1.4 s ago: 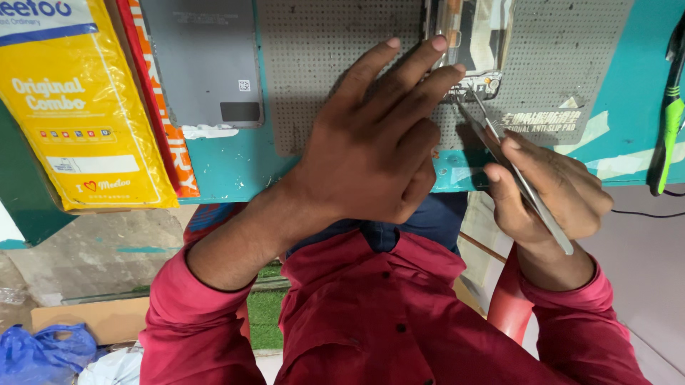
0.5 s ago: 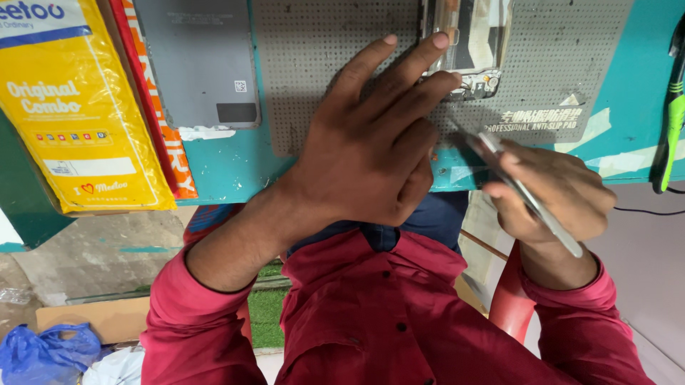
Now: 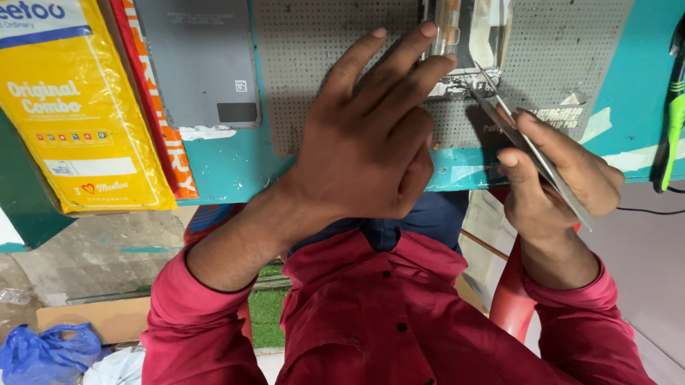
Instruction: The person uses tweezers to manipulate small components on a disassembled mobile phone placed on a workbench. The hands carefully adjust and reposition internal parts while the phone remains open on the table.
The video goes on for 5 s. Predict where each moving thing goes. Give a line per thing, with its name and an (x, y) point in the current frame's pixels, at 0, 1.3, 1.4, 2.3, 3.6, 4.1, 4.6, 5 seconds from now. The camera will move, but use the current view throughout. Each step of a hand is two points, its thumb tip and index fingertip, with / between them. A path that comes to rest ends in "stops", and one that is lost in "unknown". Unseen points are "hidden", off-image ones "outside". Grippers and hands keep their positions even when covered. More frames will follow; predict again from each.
metal tweezers: (532, 151) (637, 124) (626, 113) (593, 55) stops
small orange flex cable component: (436, 145) hidden hidden hidden (438, 96) (442, 93) stops
left hand: (413, 132)/(405, 136) (428, 114)/(427, 99) (430, 116)/(428, 100) (434, 124)/(427, 116) (410, 101)/(413, 91) (418, 107)/(413, 90) (420, 112)/(419, 87) (406, 116)/(419, 93)
right hand: (504, 149)/(533, 117) (608, 117)/(637, 84) (601, 95)/(613, 74) (447, 129)/(453, 133) (460, 96)/(457, 91) (460, 94)/(457, 87) (458, 93)/(455, 86) (456, 90)/(455, 82)

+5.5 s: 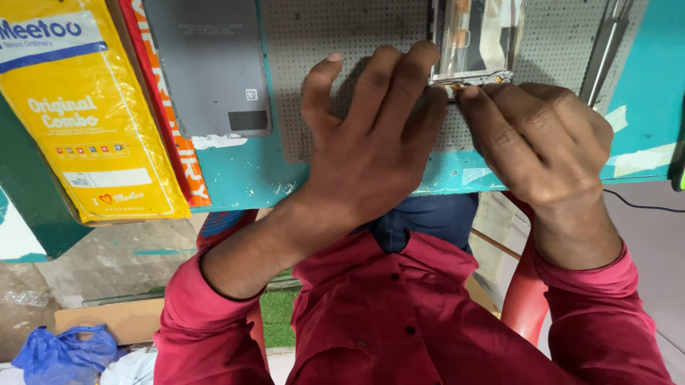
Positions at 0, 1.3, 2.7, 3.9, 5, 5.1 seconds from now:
metal tweezers: (606, 51) (606, 51) (606, 51) (606, 51) (631, 126) (605, 128)
small orange flex cable component: (455, 88) (466, 91) (472, 87) hidden (467, 88) (467, 88)
left hand: (414, 110)/(421, 98) (418, 118)/(422, 83) (418, 118)/(421, 87) (417, 120)/(420, 89) (407, 114)/(414, 96) (408, 110)/(415, 95)
right hand: (473, 89)/(470, 88) (442, 124)/(454, 91) (442, 123)/(460, 85) (445, 120)/(468, 94) (593, 151)/(576, 126) (586, 147)/(570, 120)

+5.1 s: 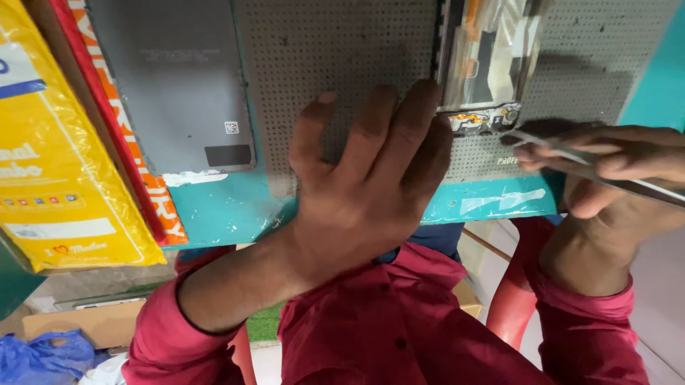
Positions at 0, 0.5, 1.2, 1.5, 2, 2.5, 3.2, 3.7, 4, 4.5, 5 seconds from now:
metal tweezers: (610, 171) (570, 187) (573, 195) (571, 193) (572, 196) (570, 196) (571, 196) (575, 179) (577, 173) (580, 158) (582, 162)
right hand: (591, 189)/(575, 159) (505, 176)/(544, 148) (509, 161)/(540, 150) (508, 160)/(544, 150) (505, 162)/(539, 155) (506, 169)/(547, 159) (505, 168)/(545, 158) (517, 150)/(548, 149) (522, 150)/(554, 145) (538, 134)/(563, 136) (535, 141)/(565, 140)

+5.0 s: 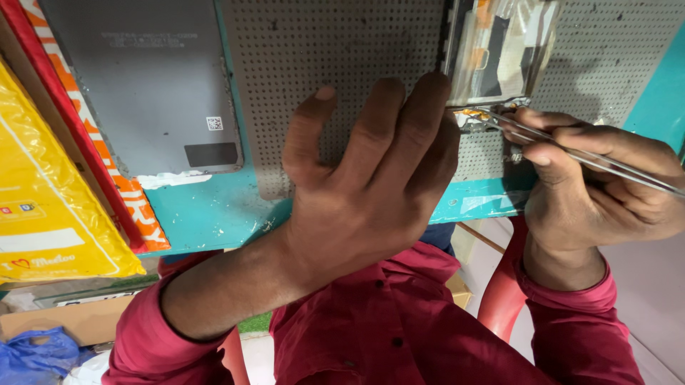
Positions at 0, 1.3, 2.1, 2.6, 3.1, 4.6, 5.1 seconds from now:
metal tweezers: (594, 160) (601, 151) (606, 154) (590, 183) (605, 164) (598, 148) (597, 140)
right hand: (540, 136)/(572, 135) (545, 133)/(580, 125) (592, 171)/(623, 128) (538, 194)/(537, 164) (588, 152)/(582, 156) (584, 142)/(576, 142) (582, 134)/(591, 134)

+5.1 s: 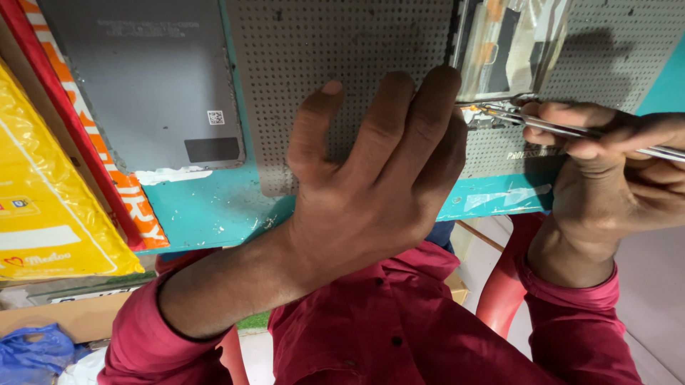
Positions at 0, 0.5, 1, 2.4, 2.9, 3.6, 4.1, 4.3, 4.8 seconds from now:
metal tweezers: (599, 137) (603, 132) (604, 149) (598, 162) (597, 165) (620, 162) (611, 173) (604, 174) (599, 174)
small orange flex cable component: (478, 108) (480, 108) (481, 108) (481, 108) (485, 109) (490, 121) (486, 129) stops
left hand: (414, 137)/(430, 130) (414, 139)/(432, 128) (417, 133)/(433, 129) (416, 135)/(428, 128) (421, 142)/(433, 126) (424, 161)/(437, 134) (419, 162)/(430, 143) (416, 160)/(425, 143) (420, 160)/(423, 144)
right hand: (584, 130)/(593, 131) (589, 133)/(594, 136) (583, 150)/(603, 141) (565, 166)/(562, 150) (560, 158)/(560, 147) (570, 136)/(592, 141) (587, 157)/(616, 150) (564, 153)/(600, 144) (548, 155)/(593, 144)

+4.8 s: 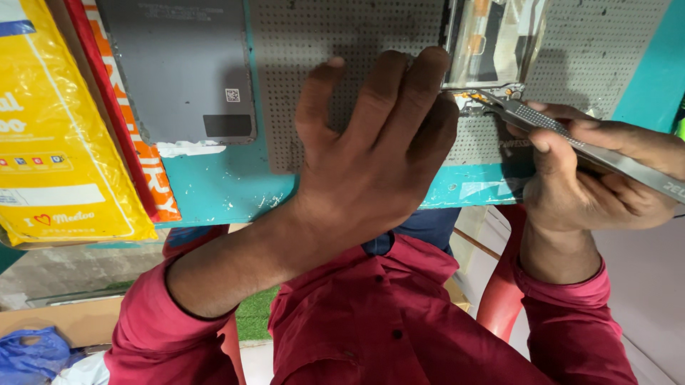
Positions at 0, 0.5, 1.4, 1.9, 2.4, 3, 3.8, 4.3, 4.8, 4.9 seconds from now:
metal tweezers: (586, 150) (583, 160) (598, 142) (588, 154) (586, 152) (587, 150) (599, 167) (578, 172) (578, 148) (616, 166)
left hand: (415, 129)/(418, 112) (417, 133)/(421, 109) (410, 128)/(420, 108) (412, 129)/(421, 117) (414, 129)/(414, 122) (407, 133)/(415, 121) (417, 146)/(426, 119) (435, 168)/(462, 126) (446, 143)/(465, 110) (439, 145)/(456, 116)
right hand: (538, 133)/(581, 123) (532, 136)/(582, 129) (561, 126)/(590, 119) (531, 136)/(580, 126) (536, 139)/(577, 122) (537, 138)/(585, 122) (542, 147)/(590, 135) (520, 150)/(557, 143) (527, 122)/(551, 123) (545, 131)/(571, 135)

